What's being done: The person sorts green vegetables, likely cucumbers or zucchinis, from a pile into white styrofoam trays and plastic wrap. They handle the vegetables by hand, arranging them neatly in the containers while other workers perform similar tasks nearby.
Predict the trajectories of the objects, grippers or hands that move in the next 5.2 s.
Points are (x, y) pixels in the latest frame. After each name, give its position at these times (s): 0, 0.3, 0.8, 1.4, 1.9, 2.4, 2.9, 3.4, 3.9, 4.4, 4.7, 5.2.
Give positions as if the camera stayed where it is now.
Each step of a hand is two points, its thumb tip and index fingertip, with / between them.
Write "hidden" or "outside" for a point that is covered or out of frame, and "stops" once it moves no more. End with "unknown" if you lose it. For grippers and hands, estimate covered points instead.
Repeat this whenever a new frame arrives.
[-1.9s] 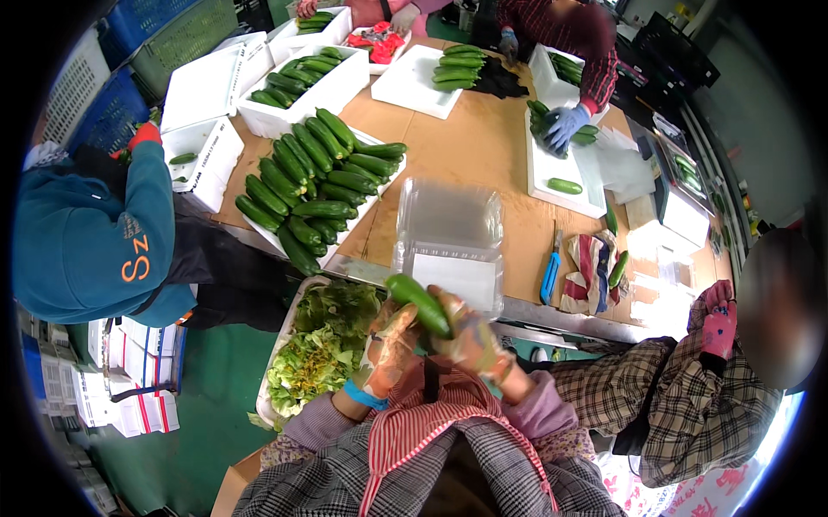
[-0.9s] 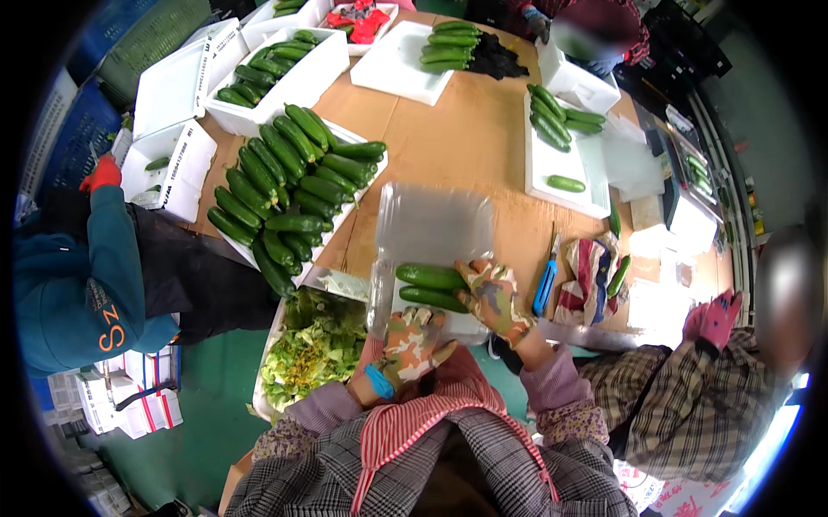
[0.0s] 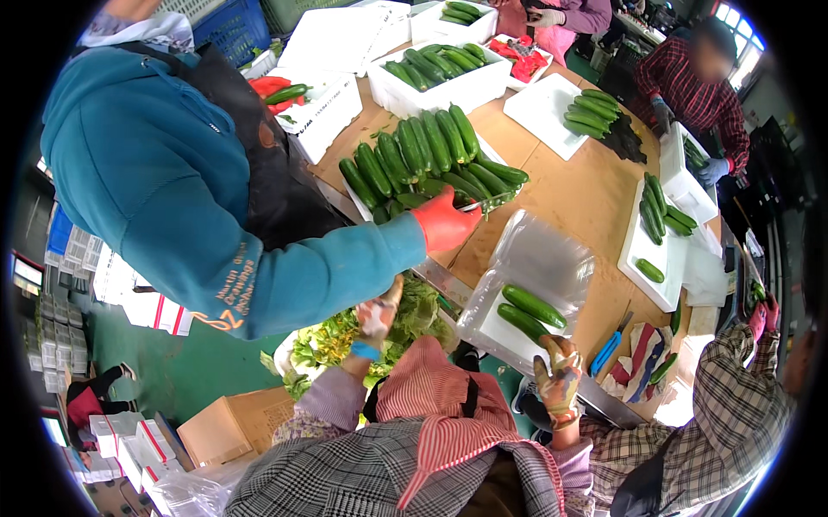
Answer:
green cucumber: hidden hidden (409, 317) (423, 350) (422, 354) (417, 364) (419, 362) (412, 353) (409, 344) (408, 351) (409, 353) (404, 362)
left hand: (397, 290)/(387, 274) (388, 256)/(382, 247) (389, 341)/(404, 315) (434, 374)/(432, 330) (429, 372)/(431, 340) (409, 374)/(411, 343) (422, 383)/(423, 343) (412, 360)/(411, 329) (415, 359)/(412, 325) (407, 368)/(408, 330) (408, 367)/(409, 330) (404, 377)/(409, 338)
right hand: (538, 362)/(545, 340) (517, 368)/(519, 345) (505, 373)/(506, 350) (424, 373)/(425, 331) (455, 364)/(448, 345) (446, 371)/(442, 355) (444, 373)/(440, 357) (439, 367)/(437, 353) (436, 369)/(433, 353) (427, 371)/(425, 360) (430, 373)/(426, 361) (433, 373)/(426, 353)

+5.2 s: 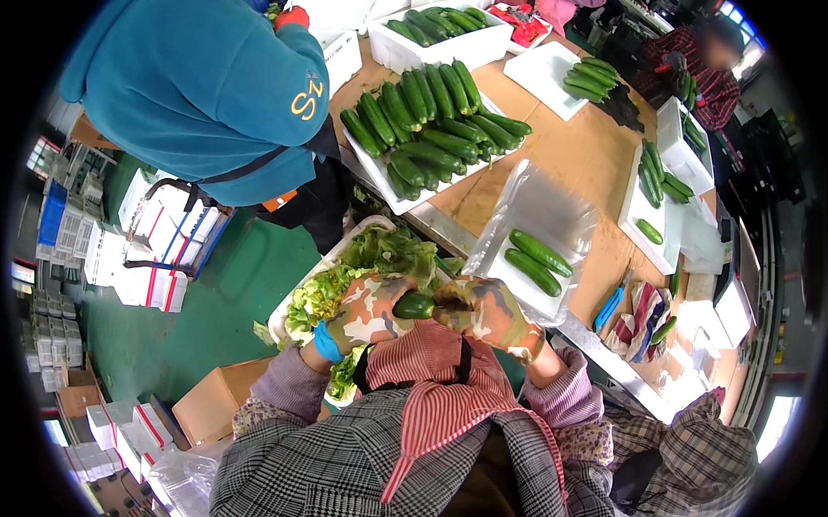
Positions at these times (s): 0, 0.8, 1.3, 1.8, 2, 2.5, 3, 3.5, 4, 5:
green cucumber: (413, 306) (436, 347) (406, 329) (423, 273) (486, 284) (537, 261) (529, 270) stops
left hand: (411, 325)/(415, 284) (437, 363)/(448, 329) (415, 346)/(435, 326) (404, 234)/(433, 240) (483, 255)/(492, 244) (511, 315)/(526, 293) (492, 283)/(503, 263) (495, 293)/(494, 275) (470, 178)/(459, 148) (425, 158)/(459, 162)
right hand: (445, 315)/(437, 295) (424, 275)/(421, 248) (409, 299)/(401, 267) (442, 318)/(452, 284) (496, 317)/(498, 292) (545, 289)/(556, 261) (548, 320)/(557, 298) (542, 317)/(552, 293) (548, 319)/(552, 312) (534, 237)/(538, 213)

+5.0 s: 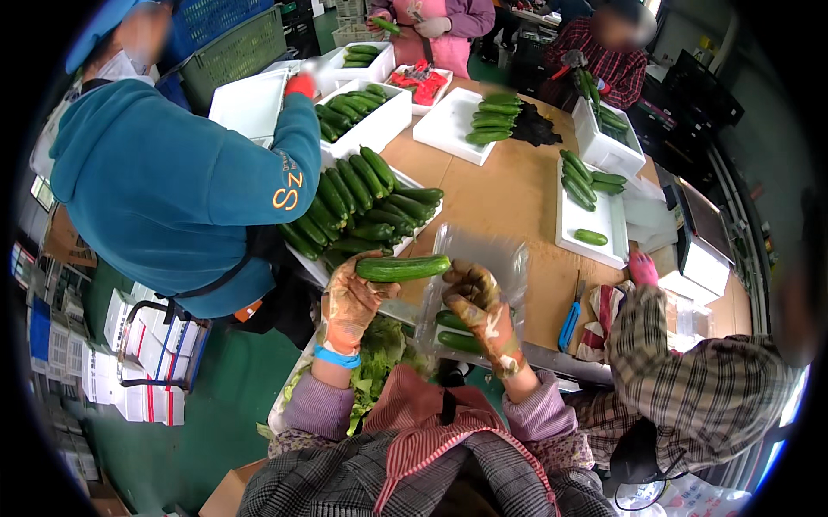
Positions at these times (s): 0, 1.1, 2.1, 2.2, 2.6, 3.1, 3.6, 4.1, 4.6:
green cucumber: (402, 268) hidden (392, 352) (420, 350) (472, 336) (474, 331) (475, 335) (481, 332) (479, 325)
left hand: (343, 260)/(375, 253) (405, 378)/(400, 354) (382, 341)/(386, 312) (404, 347)/(399, 317) (448, 341)/(454, 321) (451, 339)/(452, 322) (450, 342)/(452, 324) (454, 339)/(460, 324) (418, 328)/(410, 303)
right hand: (451, 299)/(453, 275) (378, 341)/(374, 317) (425, 379)/(412, 363) (447, 371)/(441, 358) (500, 356)/(508, 331) (496, 350)/(506, 330) (498, 352)/(508, 329) (501, 350)/(510, 331) (517, 340)/(530, 326)

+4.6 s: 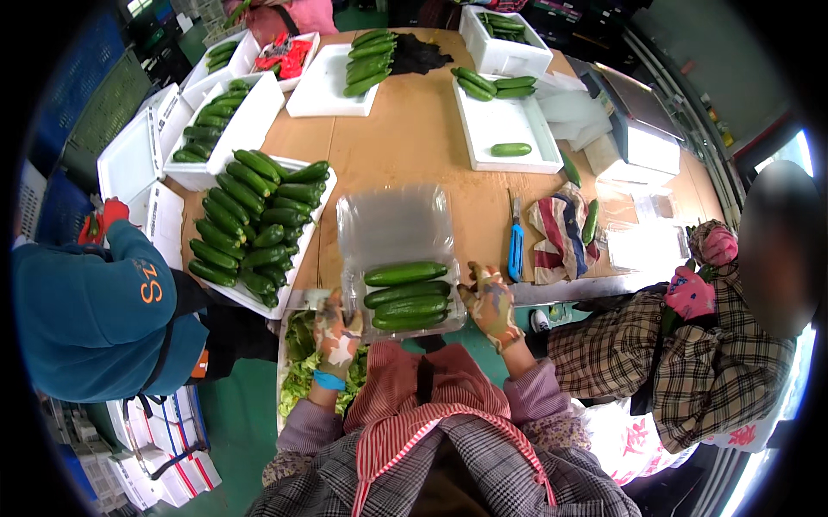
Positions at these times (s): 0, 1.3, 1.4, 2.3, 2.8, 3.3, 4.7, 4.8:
green cucumber: (405, 273) (405, 273) (405, 273) (536, 78) (611, 83) (639, 96) hidden hidden
green cucumber: (406, 292) (406, 292) (406, 292) (541, 94) (619, 93) (644, 105) hidden hidden
green cucumber: (411, 308) (411, 308) (411, 308) (557, 101) (628, 100) (652, 112) hidden hidden
clear plastic clamshell box: (400, 262) (402, 238) (401, 240) (538, 69) (611, 80) (636, 93) hidden hidden
clear plastic clamshell box stack: hidden hidden hidden (380, 197) (380, 197) (380, 197) (405, 243) (402, 244)
left hand: (356, 314)/(337, 291) (337, 262)/(327, 254) (339, 264)/(330, 254) (472, 96)/(486, 89) (590, 79)/(587, 74) (592, 124)/(586, 110) (412, 292)/(408, 275) (412, 293)/(409, 280)
right hand: (462, 291)/(471, 271) (447, 255)/(454, 242) (452, 253)/(451, 231) (549, 226)/(532, 221) (532, 289)/(520, 279) (514, 296)/(507, 283) (454, 267)/(454, 239) (456, 269)/(455, 236)

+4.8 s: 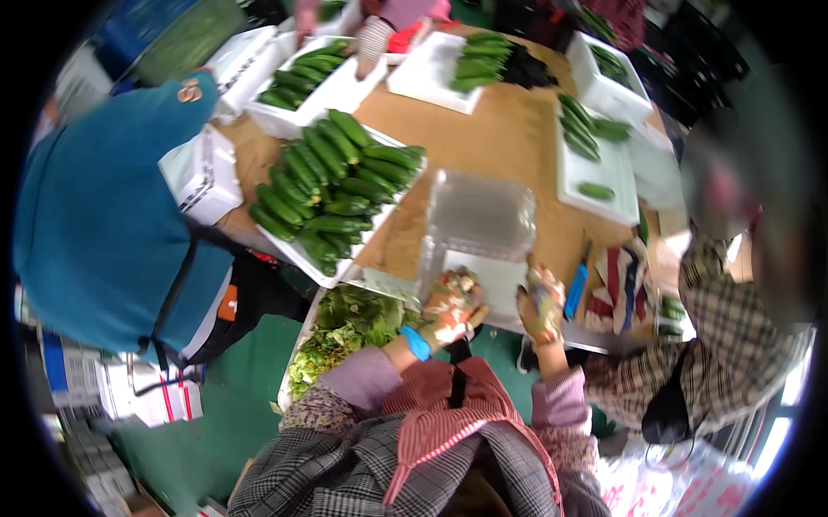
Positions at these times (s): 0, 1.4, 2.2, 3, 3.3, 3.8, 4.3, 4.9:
clear plastic clamshell box stack: (476, 251) (479, 250) (473, 253) (483, 255) (463, 301) (489, 305) (488, 290) (488, 290)
white foam tray piled with cucumbers: (334, 190) (334, 190) (336, 199) (348, 205) (337, 216) (360, 206) (365, 196) (449, 162)
left hand: (471, 301)/(472, 287) (311, 294)/(314, 287) (291, 285)/(289, 278) (287, 254)/(287, 249) (282, 276)/(278, 264) (312, 276)/(300, 264) (315, 276)/(306, 266) (374, 186)/(372, 177)
right hand: (521, 291)/(531, 260) (481, 192)/(482, 174) (420, 168)/(422, 159) (493, 213)/(494, 197) (478, 255)/(478, 240) (494, 251)/(481, 240) (420, 158)/(424, 158) (513, 183)/(523, 185)

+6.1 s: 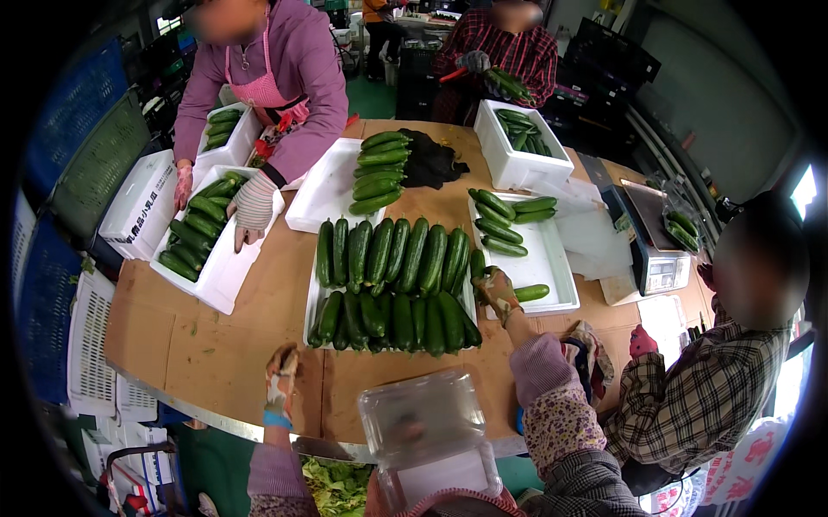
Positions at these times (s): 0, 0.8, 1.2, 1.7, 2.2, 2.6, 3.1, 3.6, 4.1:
clear plastic clamshell box stack: (428, 443) (431, 447) (418, 436) stops
pair of green cucumbers: hidden hidden hidden hidden (438, 316) (400, 339) (336, 507) outside outside
left hand: (290, 358)/(293, 347) (374, 458)/(366, 439) (357, 420)/(354, 404) (377, 461)/(352, 438) (341, 455)/(331, 441) (323, 470)/(308, 431) outside/(329, 488) outside/(322, 512) outside/(319, 503)
right hand: (473, 278)/(481, 274) (513, 386)/(512, 373) (462, 435)/(473, 415) (477, 408)/(501, 374) (433, 341)/(434, 307) (420, 369)/(415, 320) outside outside outside

